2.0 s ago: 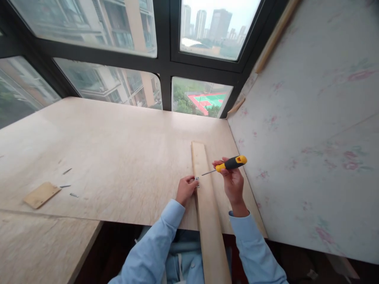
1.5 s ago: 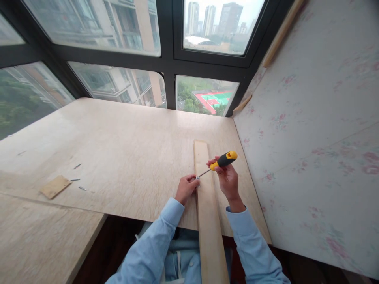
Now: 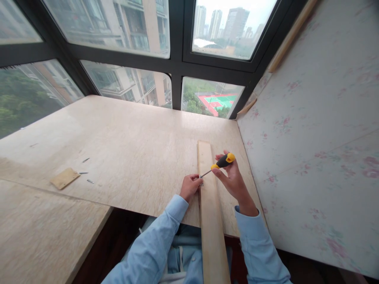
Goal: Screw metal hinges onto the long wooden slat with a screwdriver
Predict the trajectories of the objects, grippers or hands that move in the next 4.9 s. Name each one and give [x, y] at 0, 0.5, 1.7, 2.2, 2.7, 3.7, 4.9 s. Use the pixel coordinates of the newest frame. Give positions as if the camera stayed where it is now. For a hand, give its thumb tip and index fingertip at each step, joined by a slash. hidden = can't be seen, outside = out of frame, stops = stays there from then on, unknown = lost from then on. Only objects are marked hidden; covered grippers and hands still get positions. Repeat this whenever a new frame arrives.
right hand: [214, 170]/[223, 153] [214, 170]/[219, 152] [211, 169]/[216, 156] [213, 168]/[220, 153] [212, 169]/[221, 153] [213, 169]/[221, 152] [214, 170]/[219, 156]

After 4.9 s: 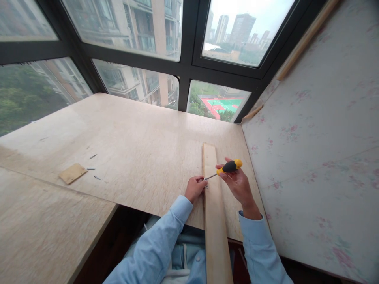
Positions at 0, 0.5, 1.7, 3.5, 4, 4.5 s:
yellow and black screwdriver: [226, 168] [225, 168] [235, 173] [235, 177] stops
small dark screw: [91, 169] [91, 169] [91, 169] hidden [127, 160] [201, 167]
right hand: [221, 173]/[226, 160] [219, 173]/[222, 162] [229, 171]/[236, 175] [97, 173]/[99, 173] [121, 164]/[128, 166] [200, 167]/[200, 163]

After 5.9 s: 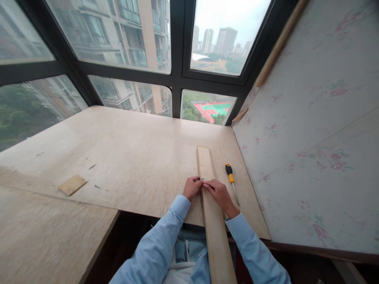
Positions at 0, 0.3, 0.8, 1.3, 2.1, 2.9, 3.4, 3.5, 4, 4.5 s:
yellow and black screwdriver: [230, 176] [230, 176] [231, 175] [231, 176] [240, 170] [228, 171] stops
right hand: [205, 184]/[202, 184] [211, 182]/[210, 182] [234, 178]/[231, 177] [235, 180]/[233, 179] [237, 174]/[234, 171] [223, 178]/[222, 170] [225, 177]/[224, 170] [224, 178]/[223, 170] [220, 176]/[222, 170] [219, 174]/[224, 169]

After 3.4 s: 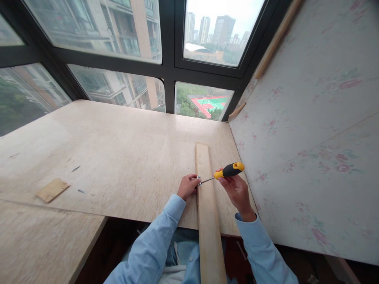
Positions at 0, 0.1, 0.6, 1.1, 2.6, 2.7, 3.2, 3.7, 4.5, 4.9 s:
yellow and black screwdriver: [226, 172] [225, 172] [221, 171] [223, 171] [219, 173] stops
right hand: [220, 180]/[219, 172] [219, 180]/[218, 172] [215, 178]/[217, 171] [214, 176]/[220, 170] [210, 176]/[225, 160] [213, 177]/[224, 160] [211, 180]/[223, 161] [212, 179]/[221, 161] [211, 178]/[225, 162] [211, 180]/[221, 161]

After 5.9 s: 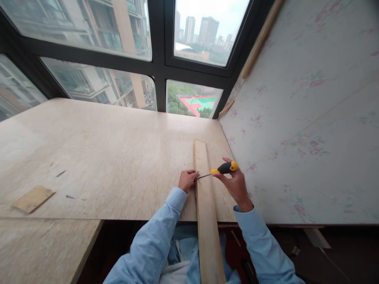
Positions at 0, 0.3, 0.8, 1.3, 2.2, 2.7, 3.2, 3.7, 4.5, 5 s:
right hand: [214, 173]/[222, 160] [215, 171]/[224, 154] [218, 166]/[225, 152] [217, 167]/[223, 152] [214, 169]/[226, 150] [214, 166]/[226, 150] [215, 167]/[229, 152] [213, 169]/[224, 156] [218, 168]/[226, 152] [215, 168]/[224, 159]

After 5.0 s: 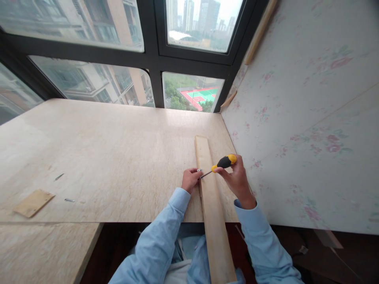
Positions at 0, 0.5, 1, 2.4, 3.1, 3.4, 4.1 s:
right hand: [214, 168]/[225, 158] [215, 167]/[228, 160] [217, 168]/[231, 160] [221, 168]/[226, 150] [223, 173]/[225, 152] [216, 166]/[227, 150] [218, 168]/[226, 149]

